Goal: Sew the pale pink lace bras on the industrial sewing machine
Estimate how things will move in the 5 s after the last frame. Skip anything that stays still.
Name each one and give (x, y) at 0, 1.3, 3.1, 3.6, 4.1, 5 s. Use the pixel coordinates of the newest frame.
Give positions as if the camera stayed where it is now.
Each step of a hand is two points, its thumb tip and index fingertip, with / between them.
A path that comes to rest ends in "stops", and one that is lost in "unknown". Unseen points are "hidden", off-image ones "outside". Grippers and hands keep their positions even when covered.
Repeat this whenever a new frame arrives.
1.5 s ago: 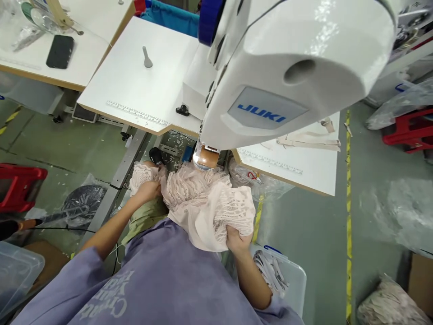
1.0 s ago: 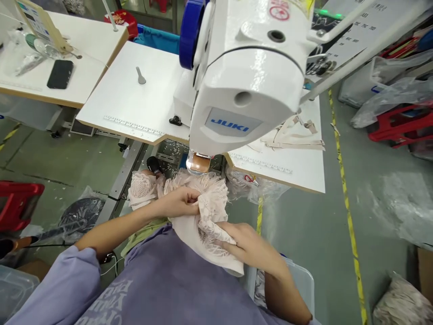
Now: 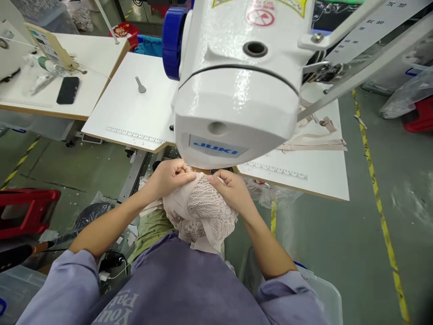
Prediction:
pale pink lace bra: (203, 206) (201, 201) (192, 183) (194, 181) (198, 188) (183, 213)
left hand: (195, 175)/(178, 179) (187, 167)/(181, 171) unknown
right hand: (208, 176)/(211, 185) (226, 208)/(222, 210) (207, 172)/(208, 174) (211, 171)/(210, 166) (225, 192)/(220, 184) (203, 191)/(202, 196)

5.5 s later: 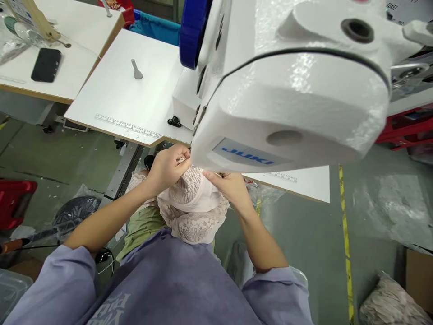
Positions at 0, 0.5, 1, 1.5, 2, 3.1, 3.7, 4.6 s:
pale pink lace bra: (191, 188) (193, 186) (196, 189) (189, 203) (192, 220) (199, 237) stops
pale pink lace bra: (139, 183) (139, 183) (139, 183) (139, 183) (139, 183) (154, 217) (222, 260) (210, 236)
left hand: (186, 161)/(184, 163) (184, 159)/(182, 162) (175, 200)/(169, 167) (150, 190)/(152, 177) (187, 241)/(191, 232) (146, 197)/(149, 197) (202, 215)/(192, 222) (212, 214)/(197, 219)
right hand: (203, 172)/(203, 171) (203, 172)/(209, 180) (212, 176)/(221, 187) (221, 194)/(225, 204) (190, 234)/(194, 213) unknown

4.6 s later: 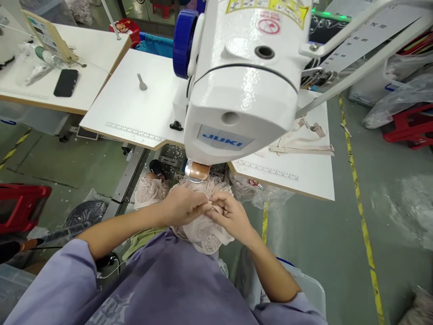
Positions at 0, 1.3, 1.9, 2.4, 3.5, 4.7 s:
pale pink lace bra: (205, 219) (200, 191) (200, 191) (219, 200) (198, 222) (195, 217)
left hand: (210, 205)/(197, 211) (188, 161)/(188, 163) (186, 163)/(178, 167) (208, 204)/(215, 196) (173, 216)/(177, 208) (193, 179)/(193, 180)
right hand: (204, 209)/(205, 200) (207, 169)/(208, 160) (217, 203)/(212, 206) (236, 215)/(226, 218) (297, 121)/(284, 121) (263, 185)/(258, 181)

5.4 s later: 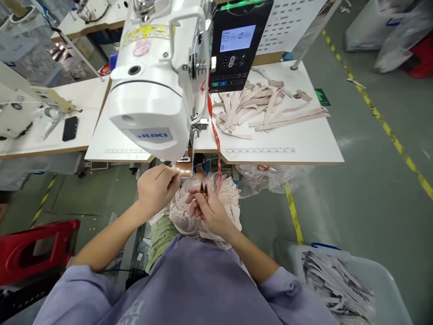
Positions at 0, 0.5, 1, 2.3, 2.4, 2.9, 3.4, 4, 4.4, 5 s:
red-handled scissors: (202, 199) (188, 197) (198, 197) (193, 163) (193, 163) (193, 163) (193, 163) (189, 168) (250, 202) (193, 195)
left hand: (178, 175)/(178, 177) (179, 183)/(180, 187) (171, 162)/(159, 173) (172, 163)/(160, 172) (171, 163)/(158, 173) (175, 164)/(162, 174) (175, 164)/(161, 174) (173, 166)/(169, 170) (188, 188)/(189, 185) (185, 181)/(184, 187)
right hand: (198, 193)/(192, 194) (190, 181)/(185, 194) (196, 183)/(193, 190) (184, 162)/(182, 159) (183, 162)/(181, 159) (184, 161)/(181, 158) (184, 161)/(181, 158) (186, 166)/(186, 171) (238, 198)/(249, 206) (193, 179)/(192, 191)

